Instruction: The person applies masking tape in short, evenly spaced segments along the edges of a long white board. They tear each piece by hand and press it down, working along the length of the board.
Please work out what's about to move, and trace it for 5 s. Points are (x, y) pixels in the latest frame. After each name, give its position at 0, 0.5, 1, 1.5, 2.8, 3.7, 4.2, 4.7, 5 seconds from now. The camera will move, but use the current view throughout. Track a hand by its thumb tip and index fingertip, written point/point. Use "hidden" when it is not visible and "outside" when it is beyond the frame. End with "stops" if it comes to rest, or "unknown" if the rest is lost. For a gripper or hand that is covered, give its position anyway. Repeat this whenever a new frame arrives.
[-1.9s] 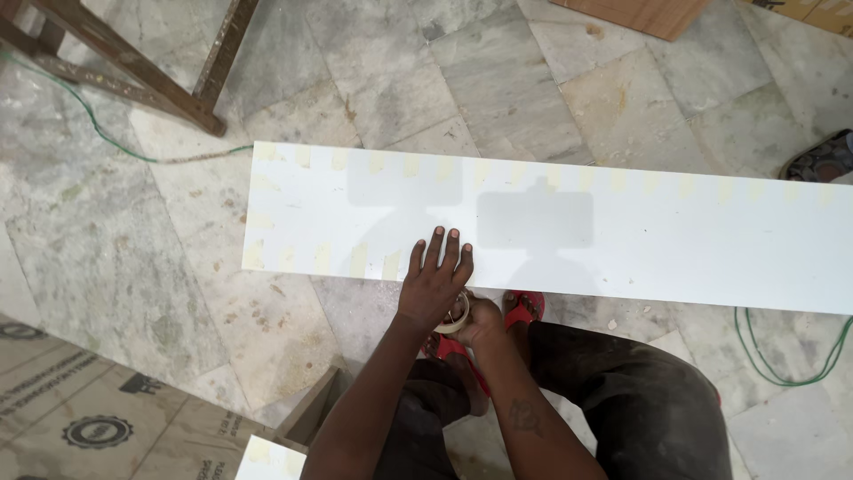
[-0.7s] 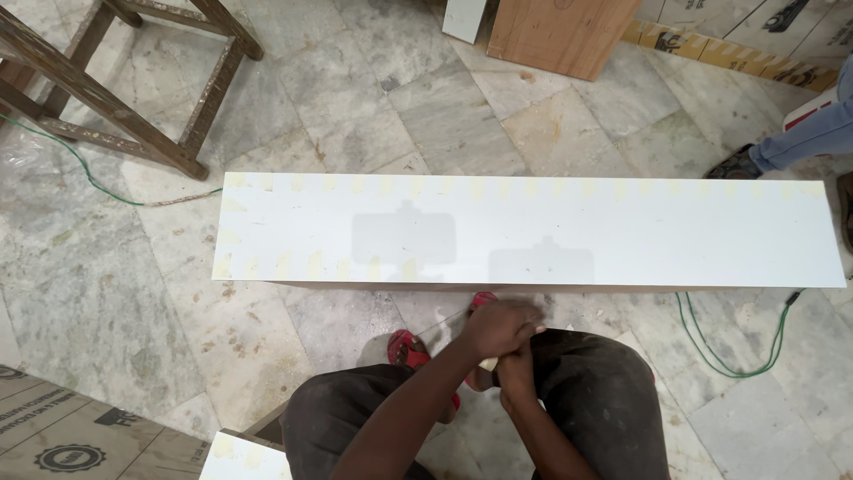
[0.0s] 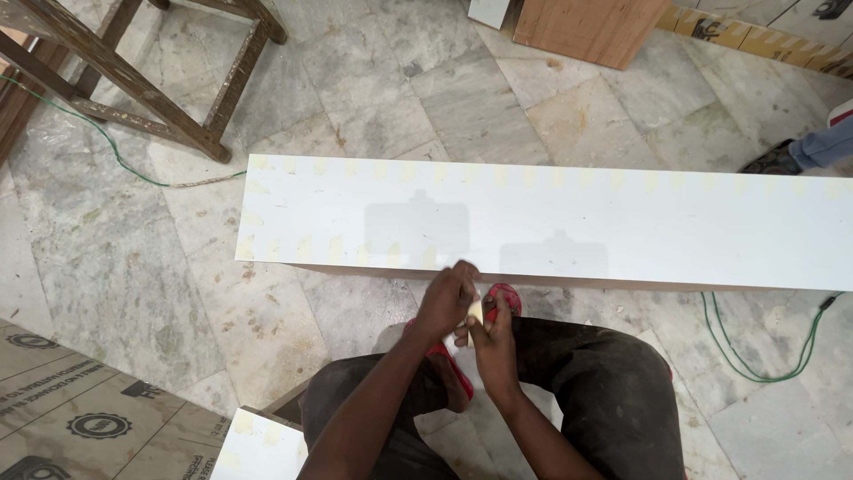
roll of cream masking tape: (475, 321) (457, 318) (456, 317) (457, 311) (461, 326) (500, 370) stops
left hand: (471, 288)/(474, 280) (464, 254)/(466, 242) (468, 260)/(471, 248) (474, 253)/(470, 216) (455, 268)/(465, 240) (468, 297)/(471, 296) (416, 289)/(425, 290) (404, 283)/(414, 280) (402, 282)/(406, 280)
right hand: (471, 320)/(494, 291) (460, 299)/(463, 291) (457, 297)/(462, 292) (459, 295)/(456, 294) (480, 307)/(482, 305) (500, 348)/(500, 344) (493, 345)/(495, 339) (488, 348)/(490, 341) (488, 350)/(490, 343)

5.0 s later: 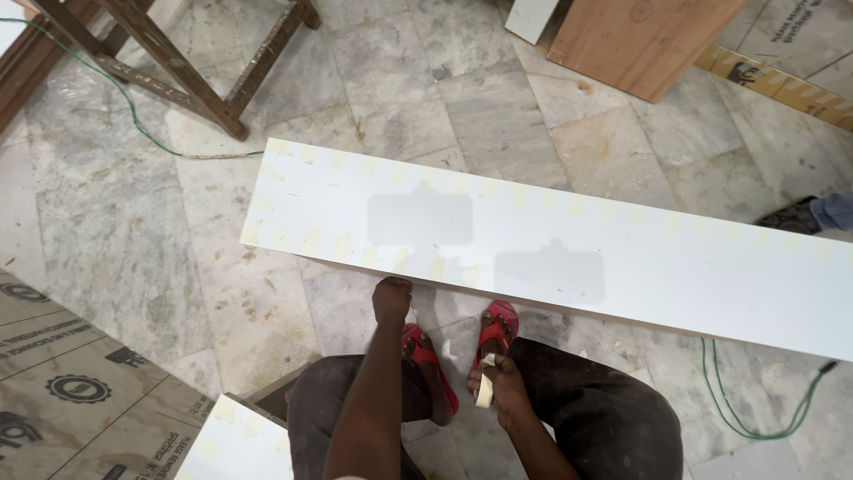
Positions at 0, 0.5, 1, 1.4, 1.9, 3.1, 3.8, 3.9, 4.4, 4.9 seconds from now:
roll of cream masking tape: (485, 388) (480, 389) (496, 353) (490, 345) (487, 335) (486, 330) (485, 337) (492, 342) (495, 313) (502, 356)
left hand: (405, 284)/(408, 283) (380, 285)/(381, 282) (500, 329)/(490, 322) (501, 282)/(500, 286) (503, 271)/(502, 272) (490, 293)/(523, 268) (501, 302)/(521, 268) (496, 298)/(522, 266) (506, 283)/(508, 259) (503, 257)/(493, 254)
right hand: (482, 365)/(485, 358) (479, 371)/(480, 358) (491, 347)/(496, 316) (494, 327)/(497, 314) (495, 314)/(489, 309) (497, 307)/(489, 308) (507, 324)/(500, 319) (507, 322)/(502, 321) (477, 304)/(502, 301) (500, 346)/(505, 328)

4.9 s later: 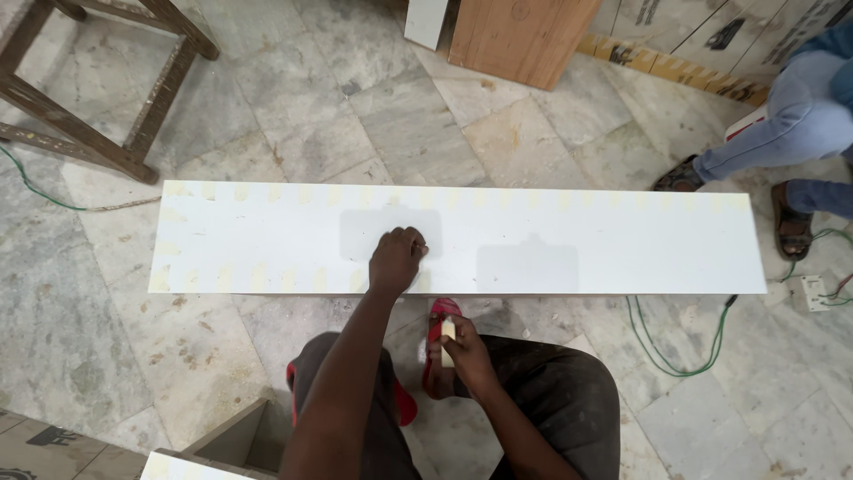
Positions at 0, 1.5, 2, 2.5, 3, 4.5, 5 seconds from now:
roll of cream masking tape: (448, 345) (460, 324) (457, 321) (453, 324) (458, 322) (488, 320) (485, 319)
left hand: (429, 251)/(420, 250) (468, 270)/(464, 263) (475, 273)/(465, 225) (475, 292)/(476, 257) (461, 285)/(472, 259) (491, 274)/(489, 273) (492, 267)/(490, 265)
right hand: (444, 337)/(447, 319) (463, 303)/(462, 302) (462, 300)/(457, 302) (462, 300)/(458, 300) (463, 301)/(457, 301) (487, 303)/(491, 297) (488, 298)/(490, 296)

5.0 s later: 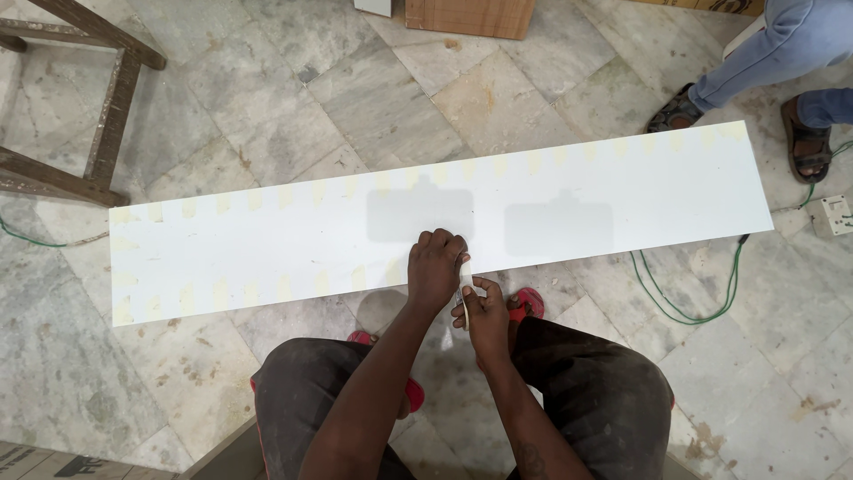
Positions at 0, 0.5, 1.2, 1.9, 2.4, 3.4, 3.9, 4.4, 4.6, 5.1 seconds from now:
roll of cream masking tape: (465, 309) (464, 309) (462, 314) (454, 312) (471, 291) (504, 312) (504, 303) (498, 305) (495, 304) (492, 309)
left hand: (464, 255)/(461, 253) (470, 252)/(455, 220) (463, 280)/(466, 241) (464, 277)/(464, 239) (440, 280)/(459, 237) (499, 268)/(496, 267) (500, 248)/(498, 247) (502, 253)/(490, 241) (502, 247)/(483, 229) (510, 277)/(493, 230)
right hand: (465, 287)/(469, 283) (465, 290)/(465, 289) (466, 289)/(459, 292) (468, 290)/(456, 285) (456, 283)/(471, 284) (502, 301)/(528, 278) (501, 285)/(507, 276) (496, 286)/(500, 279) (495, 284)/(497, 279) (497, 279)/(493, 282)

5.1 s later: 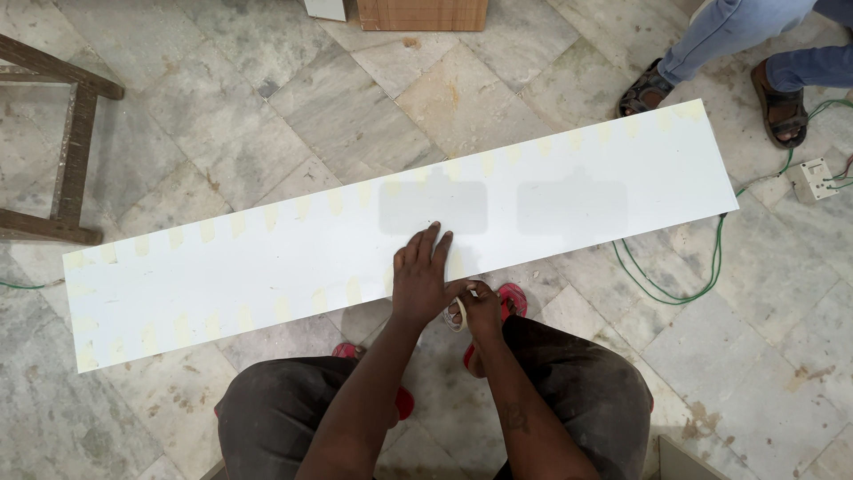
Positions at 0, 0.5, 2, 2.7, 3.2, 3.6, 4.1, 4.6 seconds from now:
roll of cream masking tape: (457, 313) (457, 307) (469, 282) (472, 294) (481, 310) (495, 324) (497, 312) (493, 314)
left hand: (466, 282)/(444, 237) (458, 282)/(446, 239) (436, 288)/(445, 235) (438, 274)/(446, 236) (461, 277)/(443, 234) (454, 238)/(441, 219) (498, 283)/(488, 281) (485, 251)/(483, 248)
right hand: (459, 284)/(457, 286) (460, 285)/(456, 283) (448, 281)/(487, 265) (454, 283)/(463, 276) (486, 286)/(483, 284) (492, 321)/(499, 296) (494, 310)/(513, 272) (494, 295)/(492, 286)

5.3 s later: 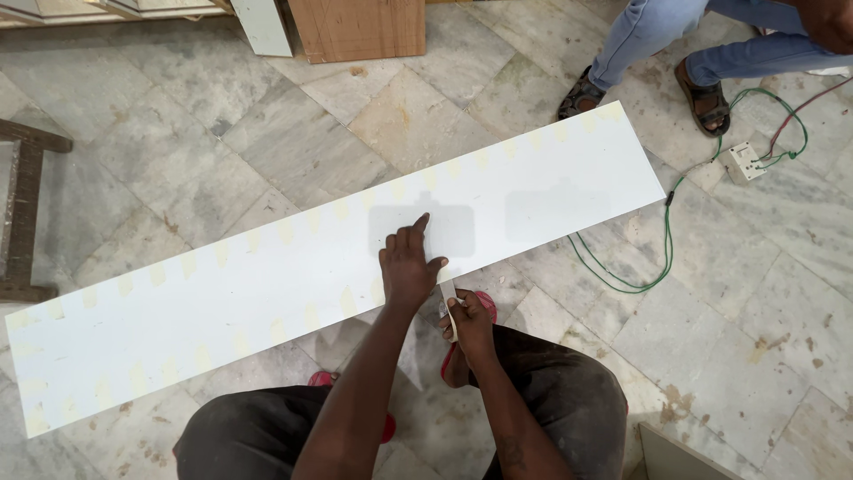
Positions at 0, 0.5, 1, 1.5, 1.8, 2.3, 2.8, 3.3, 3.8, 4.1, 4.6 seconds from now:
roll of cream masking tape: (452, 321) (449, 316) (445, 319) (445, 313) (447, 296) (461, 314) (476, 317) (475, 298) (474, 300) stops
left hand: (445, 263)/(424, 220) (457, 286)/(436, 239) (441, 284)/(434, 242) (447, 284)/(432, 239) (432, 286)/(434, 237) (441, 296)/(432, 239) (479, 295)/(468, 290) (474, 261)/(467, 261) (475, 259)/(468, 257) (475, 257)/(459, 213) (486, 273)/(461, 226)
right hand: (450, 299)/(446, 296) (450, 291)/(446, 291) (448, 295)/(443, 292) (458, 290)/(447, 292) (440, 285)/(449, 282) (456, 296)/(464, 287) (469, 312)/(475, 284) (476, 288)/(484, 281) (476, 285)/(483, 281) (474, 287)/(476, 283) (473, 285)/(470, 282)

